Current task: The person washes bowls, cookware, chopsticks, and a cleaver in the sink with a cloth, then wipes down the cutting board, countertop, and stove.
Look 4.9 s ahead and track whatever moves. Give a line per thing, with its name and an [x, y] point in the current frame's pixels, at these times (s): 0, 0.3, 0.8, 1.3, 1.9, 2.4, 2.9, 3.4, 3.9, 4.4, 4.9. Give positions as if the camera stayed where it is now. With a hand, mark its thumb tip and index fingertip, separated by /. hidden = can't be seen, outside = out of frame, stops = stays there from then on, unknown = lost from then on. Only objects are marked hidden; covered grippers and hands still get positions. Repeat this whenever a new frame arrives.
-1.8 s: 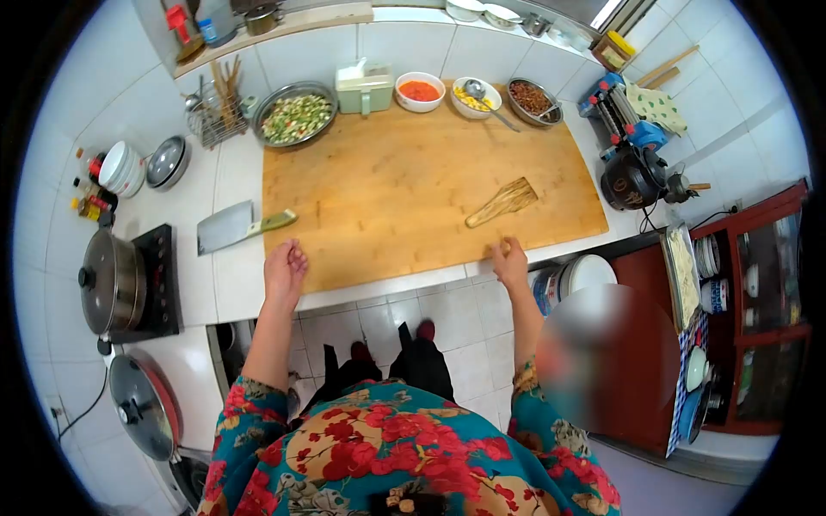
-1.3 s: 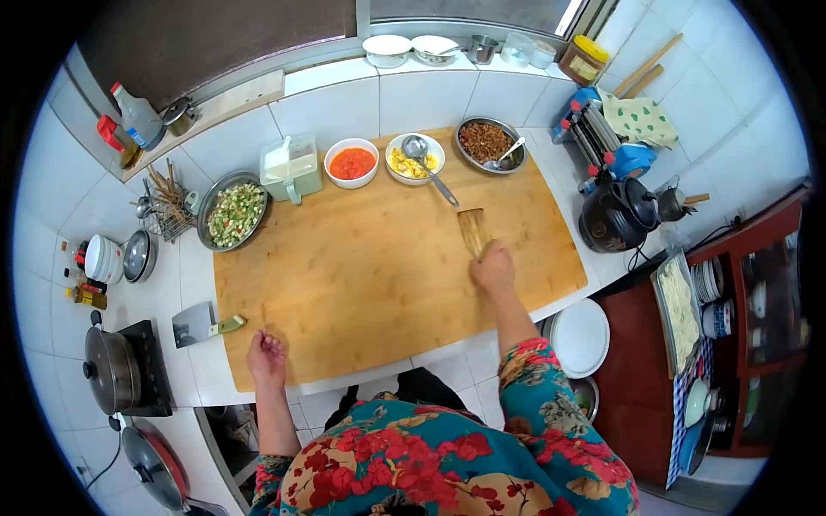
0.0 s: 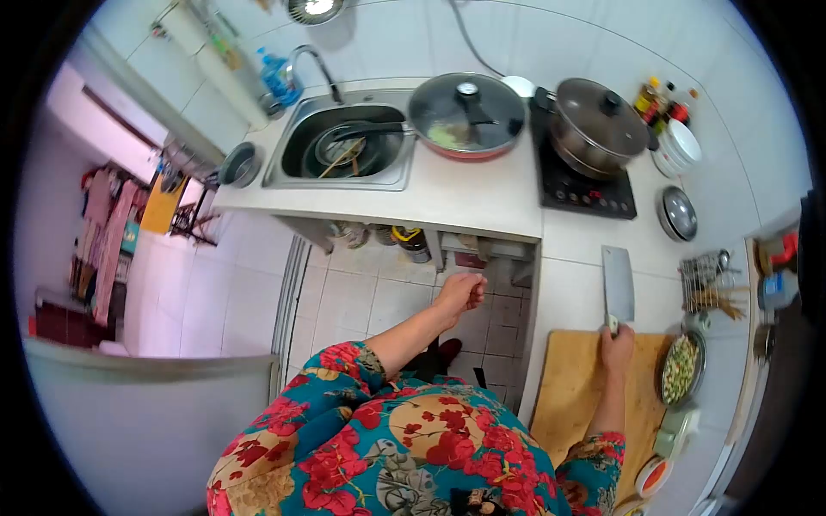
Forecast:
cleaver with green handle: [618, 292] [628, 318] [619, 382] [527, 340] hidden hidden hidden hidden hidden hidden hidden
gray-green dishcloth: hidden hidden hidden [341, 144] [341, 144] [341, 144] [341, 144] [346, 143] [333, 131] [315, 115] [303, 110]
left hand: [481, 277]/[485, 285] [449, 268]/[457, 276] [355, 252]/[363, 256] [275, 206]/[280, 209] [263, 164]/[269, 165] [286, 140]/[292, 141] [311, 128]/[320, 131] [343, 150]/[343, 147] [332, 130]/[333, 127] [308, 95]/[311, 91] [303, 102]/[314, 99]
right hand: [607, 328]/[619, 327] [615, 363]/[624, 362] [614, 410]/[620, 415] [388, 159]/[386, 172] [381, 100]/[371, 109] [337, 91]/[347, 92] [332, 94]/[339, 93] [331, 97]/[335, 92] [331, 100]/[339, 94] [330, 118]/[328, 113] [297, 104]/[302, 102]

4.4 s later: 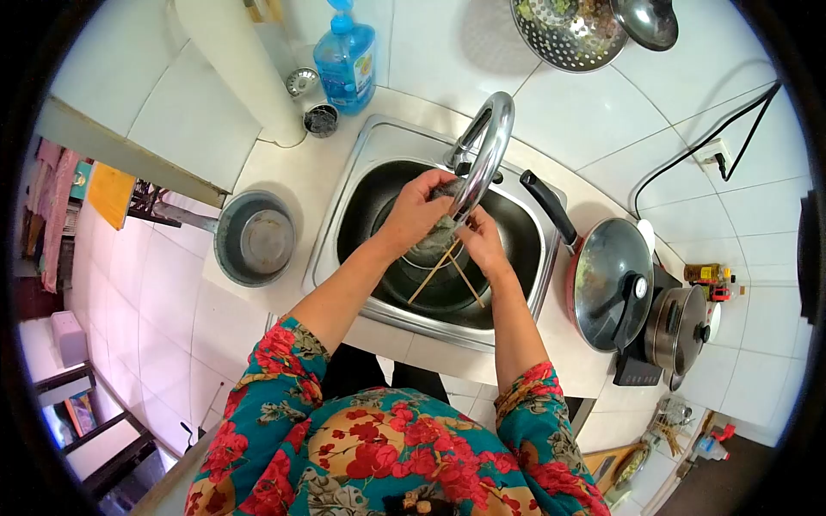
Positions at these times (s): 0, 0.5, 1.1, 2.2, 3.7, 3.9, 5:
gray-green dishcloth: [441, 227] [431, 221] [456, 212] [454, 215] [452, 247] [433, 244] [446, 219]
pair of wooden chopsticks: [443, 267] [443, 267] [443, 267] [443, 267] [421, 238] [414, 231] [435, 259]
left hand: [453, 200]/[457, 186] [425, 189]/[452, 197] [446, 199]/[454, 180] [452, 190]/[458, 200] [418, 257]/[417, 258] [405, 255]/[406, 264] [418, 284]/[416, 298]
right hand: [456, 229]/[451, 210] [429, 216]/[434, 204] [456, 196]/[455, 183] [458, 196]/[451, 212] [478, 214]/[469, 222] [443, 230]/[452, 228] [449, 210]/[449, 208]

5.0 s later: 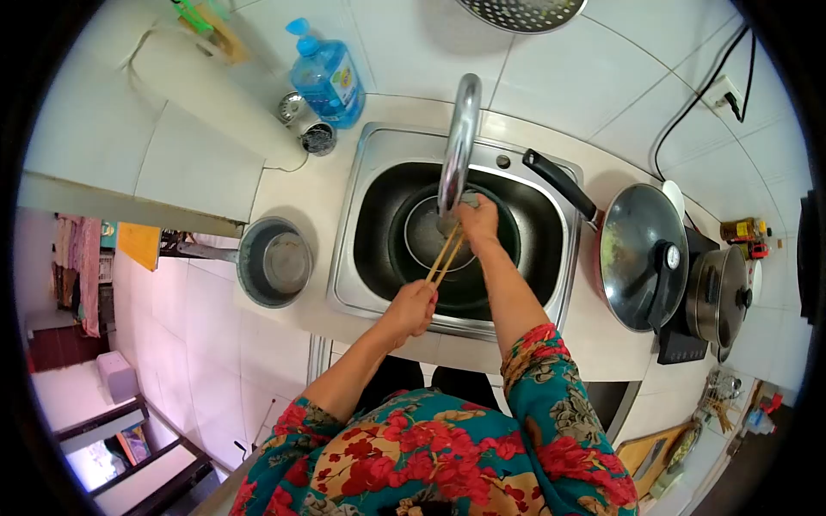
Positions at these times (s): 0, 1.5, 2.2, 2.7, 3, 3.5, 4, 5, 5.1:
gray-green dishcloth: [458, 214] [441, 260] [440, 263] [438, 247] [454, 239] [449, 241] [443, 245] [452, 270] [440, 276]
pair of wooden chopsticks: [444, 258] hidden [389, 280] hidden hidden hidden hidden [385, 276] hidden
stainless steel bowl: [438, 233] [450, 242] [445, 248] [437, 237] [421, 237] [423, 246] [438, 245] [444, 217] [447, 216]
left hand: [432, 285]/[432, 299] [408, 238]/[414, 240] [420, 248]/[406, 242] [414, 237]/[402, 224] [424, 235]/[395, 200] [422, 267]/[415, 201] [447, 254]/[439, 193] [399, 223]/[405, 177] [404, 237]/[399, 191]
right hand: [460, 204]/[459, 202] [452, 295]/[453, 290] [428, 293]/[420, 286] [427, 289]/[416, 272] [478, 270]/[473, 257] [465, 249]/[464, 237] [458, 261]/[441, 226] [457, 256]/[451, 234] [448, 261]/[443, 240]

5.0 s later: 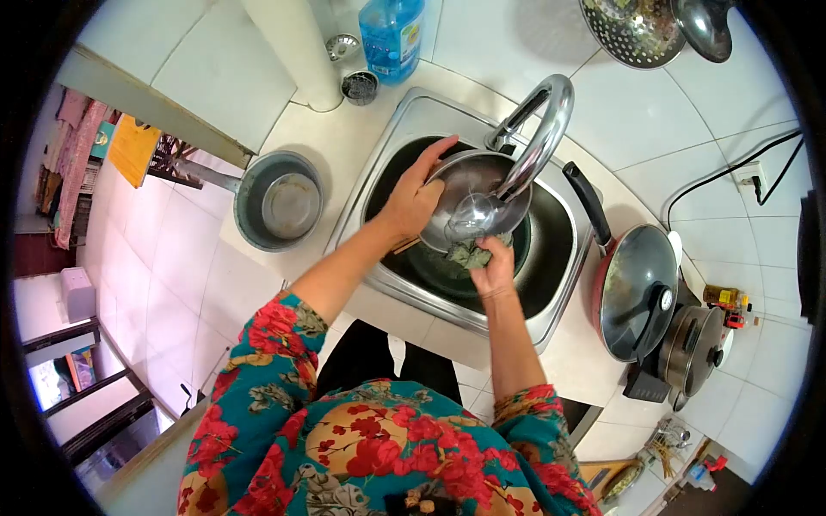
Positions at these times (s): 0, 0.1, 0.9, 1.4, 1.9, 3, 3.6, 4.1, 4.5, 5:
gray-green dishcloth: [470, 255] [454, 259] [473, 248] [481, 265] hidden [465, 262] [475, 240] [456, 221] [503, 220] [457, 228]
pair of wooden chopsticks: [408, 244] hidden hidden hidden hidden [437, 229] [443, 224] [463, 228] [438, 239] [401, 103]
stainless steel bowl: [474, 201] [476, 201] [446, 207] [444, 225] [436, 212] [433, 145] [424, 102] stops
left hand: [438, 193]/[456, 150] [437, 209]/[446, 162] [422, 230]/[430, 225] [428, 245]/[444, 242] [404, 232]/[406, 210] [405, 139]/[396, 121] [429, 233]/[424, 204] [442, 249]/[432, 254] [397, 264]/[388, 273] [369, 139]/[372, 115]
right hand: [479, 243]/[477, 220] [467, 246]/[466, 224] [481, 243]/[481, 242] [486, 238]/[484, 241] [456, 265]/[455, 257] [467, 245]/[467, 250] [470, 250]/[477, 238] [455, 220]/[461, 215] [504, 210]/[512, 207] [456, 252]/[457, 234]

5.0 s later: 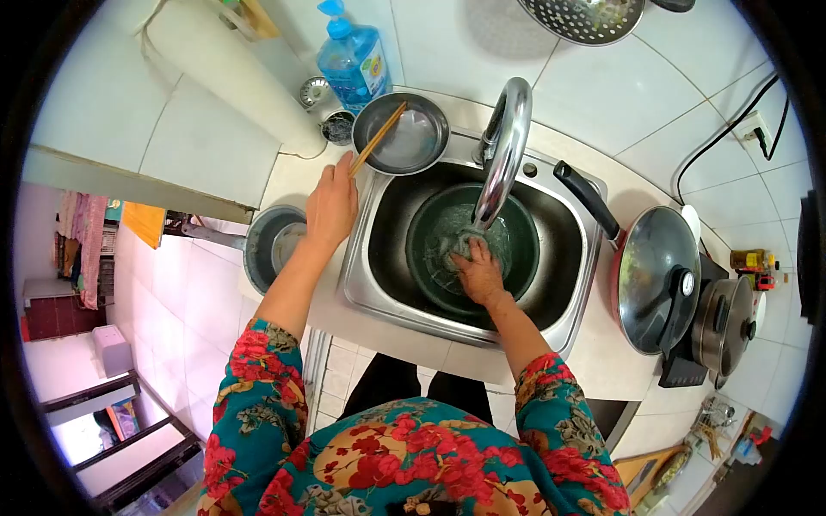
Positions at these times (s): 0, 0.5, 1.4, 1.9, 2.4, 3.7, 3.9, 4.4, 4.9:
gray-green dishcloth: [462, 248] [468, 252] [461, 252] [449, 243] [468, 257] [480, 298] [498, 272] [484, 270] [486, 276]
left hand: [352, 182]/[350, 157] [356, 171]/[352, 146] [348, 165]/[325, 138] [433, 254]/[429, 234] [435, 259]/[433, 251] [494, 258]/[496, 245] [523, 288]/[513, 231] [486, 276]/[480, 238] [494, 307]/[496, 304]
right hand: [466, 271]/[464, 253] [475, 159]/[497, 149] [479, 257]/[480, 248] [463, 269]/[461, 259] [487, 244]/[490, 240] [502, 234]/[508, 234] [502, 226]/[507, 221] [495, 245]/[489, 219] [493, 273]/[473, 239]

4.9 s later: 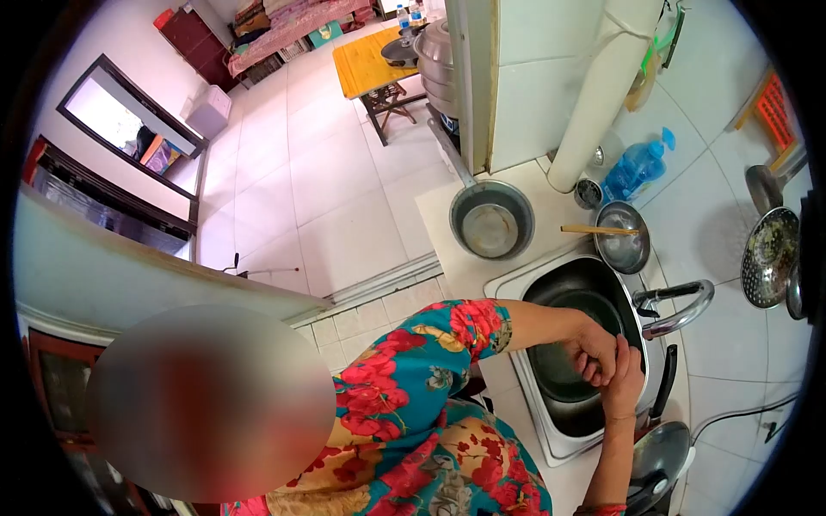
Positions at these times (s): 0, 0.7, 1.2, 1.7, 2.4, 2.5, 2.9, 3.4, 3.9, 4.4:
gray-green dishcloth: [602, 362] [598, 368] [606, 361] [606, 361] [597, 353] [603, 371] [581, 376] [579, 269] [590, 365] [556, 453]
pair of wooden chopsticks: [599, 230] [599, 230] [599, 230] [599, 230] [599, 230] [599, 230] [614, 231] [611, 272] [544, 350] [568, 476]
left hand: [603, 383]/[604, 382] [593, 360]/[603, 347] [596, 357]/[611, 346] [592, 363]/[601, 348] [612, 346]/[611, 339] [611, 364]/[616, 351] [581, 233]/[580, 227] [564, 287]/[558, 290] [516, 333]/[504, 332] [543, 457]/[533, 458]
right hand: [605, 367]/[621, 337] [596, 367]/[606, 353] [594, 362]/[597, 356] [606, 371]/[603, 362] [610, 381]/[608, 359] [618, 381]/[612, 354] [597, 381]/[594, 373] [581, 265]/[588, 264] [610, 361]/[607, 367] [566, 461]/[570, 462]

